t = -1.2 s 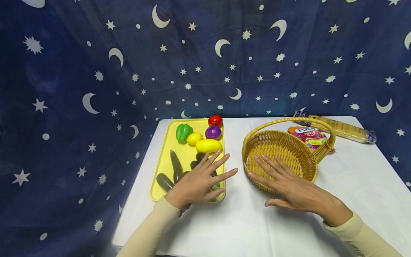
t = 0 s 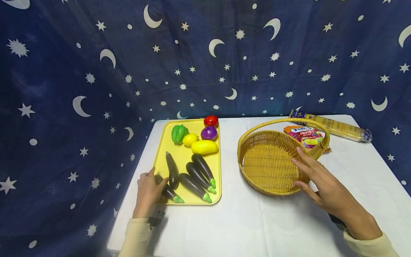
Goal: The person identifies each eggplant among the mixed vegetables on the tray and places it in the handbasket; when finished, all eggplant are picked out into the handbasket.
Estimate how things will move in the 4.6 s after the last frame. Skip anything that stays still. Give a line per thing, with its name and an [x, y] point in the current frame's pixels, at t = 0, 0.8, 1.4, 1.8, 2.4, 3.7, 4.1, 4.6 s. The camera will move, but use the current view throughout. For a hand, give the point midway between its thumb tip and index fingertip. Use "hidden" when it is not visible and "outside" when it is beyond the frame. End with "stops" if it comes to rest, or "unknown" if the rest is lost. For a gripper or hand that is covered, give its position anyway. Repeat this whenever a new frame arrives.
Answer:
wicker basket with handle: [276, 160] [276, 160] [275, 160] [274, 160] [270, 159] [264, 158] stops
dark eggplant with green stem: [169, 191] [169, 191] [169, 191] [169, 191] [169, 191] [169, 191] [169, 191] [162, 184]
left hand: [159, 174] [146, 184] [146, 185] stops
right hand: [298, 173] [340, 156] [314, 161] [311, 162] [308, 160] [271, 157] [176, 189] [166, 189]

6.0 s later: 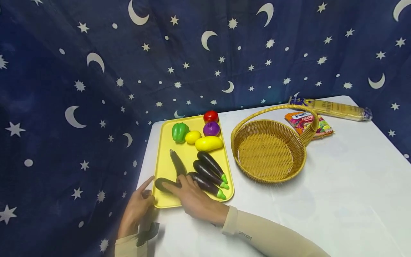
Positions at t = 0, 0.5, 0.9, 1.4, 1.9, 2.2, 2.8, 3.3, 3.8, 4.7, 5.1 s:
dark eggplant with green stem: [169, 186] [178, 180] [202, 181] [248, 161] [260, 143] [251, 142] [252, 143] [252, 143] [256, 142] stops
right hand: [174, 190] [183, 184] [210, 186] [256, 167] [268, 144] [257, 142] [255, 138] [255, 137] [258, 136] [219, 180] [207, 185]

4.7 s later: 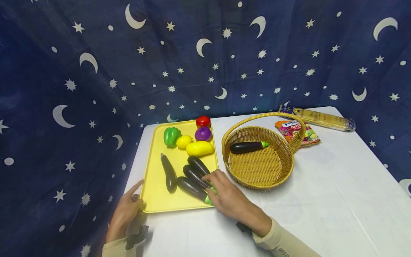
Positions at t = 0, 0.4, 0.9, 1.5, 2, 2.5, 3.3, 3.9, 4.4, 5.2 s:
dark eggplant with green stem: [193, 189] [190, 187] [188, 186] [186, 185] [185, 182] [187, 180] [200, 174] [236, 156] [246, 154] [248, 159]
right hand: [208, 184] [197, 188] [194, 188] [196, 187] [193, 186] [192, 185] [207, 177] [243, 160] [252, 155] [248, 153]

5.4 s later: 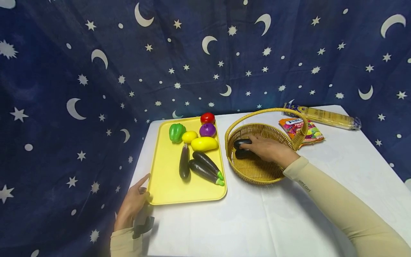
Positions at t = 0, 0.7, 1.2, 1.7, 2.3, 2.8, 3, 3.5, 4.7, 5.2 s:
dark eggplant with green stem: [205, 172] [205, 172] [205, 172] [205, 172] [205, 172] [197, 168] stops
right hand: [250, 149] [251, 148] [252, 148] [253, 146] [236, 155] [205, 171] [206, 171] [208, 172] [200, 171] [200, 173]

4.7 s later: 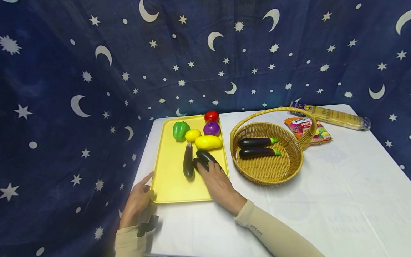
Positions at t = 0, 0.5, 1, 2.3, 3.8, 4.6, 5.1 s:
dark eggplant with green stem: [201, 166] [202, 167] [204, 167] [263, 157] [259, 159] stops
right hand: [204, 171] [204, 172] [207, 171] [270, 159] [262, 155] stops

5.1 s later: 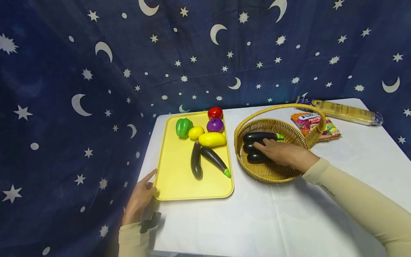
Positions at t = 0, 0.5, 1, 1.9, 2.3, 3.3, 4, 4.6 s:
dark eggplant with green stem: [215, 160] [215, 160] [211, 156] [210, 155] [214, 160] [236, 170] [266, 160] [272, 167]
right hand: [265, 151] [255, 157] [216, 164] [215, 159] [216, 163] [244, 176] [279, 163] [279, 166]

